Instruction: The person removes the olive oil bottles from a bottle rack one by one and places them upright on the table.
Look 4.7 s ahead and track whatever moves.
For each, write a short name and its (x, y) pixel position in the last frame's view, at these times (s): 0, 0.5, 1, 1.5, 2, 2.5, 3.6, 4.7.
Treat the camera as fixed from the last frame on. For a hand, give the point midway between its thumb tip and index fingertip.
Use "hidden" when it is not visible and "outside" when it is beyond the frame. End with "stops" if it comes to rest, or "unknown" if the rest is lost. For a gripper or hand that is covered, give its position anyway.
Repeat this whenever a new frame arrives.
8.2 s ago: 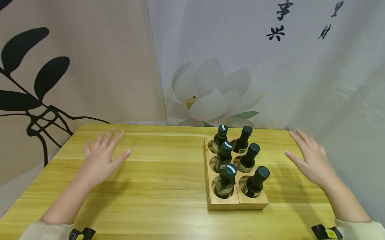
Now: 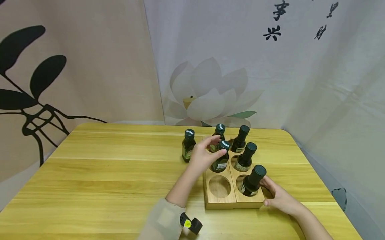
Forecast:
square olive oil bottle with white-marked cap: (221, 158) (221, 158) (221, 156) (218, 151) (208, 147) (188, 150) (169, 134) (168, 146)
left hand: (220, 143) (223, 145) (222, 141) (219, 136) (210, 132) (188, 134) (166, 119) (165, 129)

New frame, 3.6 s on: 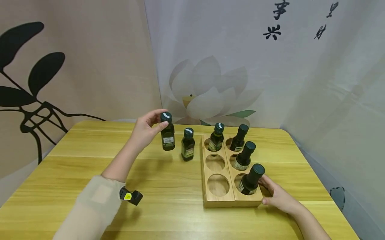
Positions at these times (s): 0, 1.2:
square olive oil bottle with white-marked cap: (168, 133) (167, 145)
left hand: (165, 118) (165, 127)

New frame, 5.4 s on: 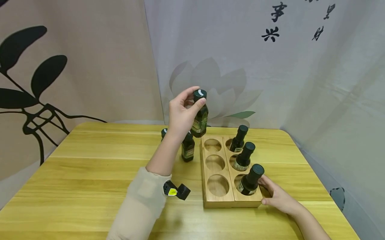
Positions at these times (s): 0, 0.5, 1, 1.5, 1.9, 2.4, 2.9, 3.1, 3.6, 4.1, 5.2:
square olive oil bottle with white-marked cap: (200, 115) (176, 112) (151, 116) (142, 126) (143, 135) (145, 143) stops
left hand: (200, 94) (173, 90) (147, 92) (137, 105) (137, 117) (140, 128) (141, 131) (140, 128) (156, 121) (201, 132) (253, 164)

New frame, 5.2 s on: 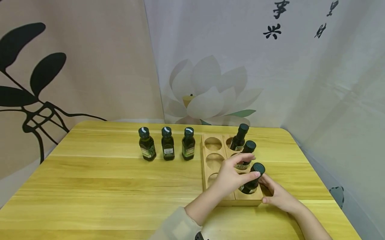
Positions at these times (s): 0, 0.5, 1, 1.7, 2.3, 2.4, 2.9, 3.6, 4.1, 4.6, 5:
round dark olive oil bottle: (251, 181) (253, 180) (253, 178) (247, 163) (221, 152) (217, 150) (194, 146) (187, 157) (188, 163) stops
left hand: (253, 163) (258, 168) (259, 165) (254, 148) (227, 135) (221, 134) (198, 130) (189, 144) (187, 150) (190, 145) (201, 140)

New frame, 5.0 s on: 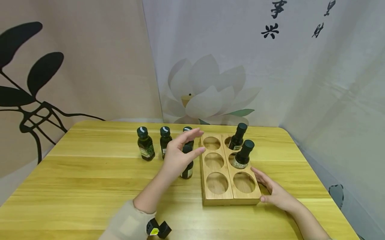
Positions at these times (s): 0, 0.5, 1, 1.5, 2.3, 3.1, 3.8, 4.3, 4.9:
round dark olive oil bottle: (243, 155) (243, 155) (243, 155) (243, 156) (242, 154) (237, 142) (218, 126) (192, 124) (166, 130)
left hand: (200, 139) (228, 142) (241, 142) (247, 142) (246, 141) (243, 126) (221, 107) (193, 103) (166, 111)

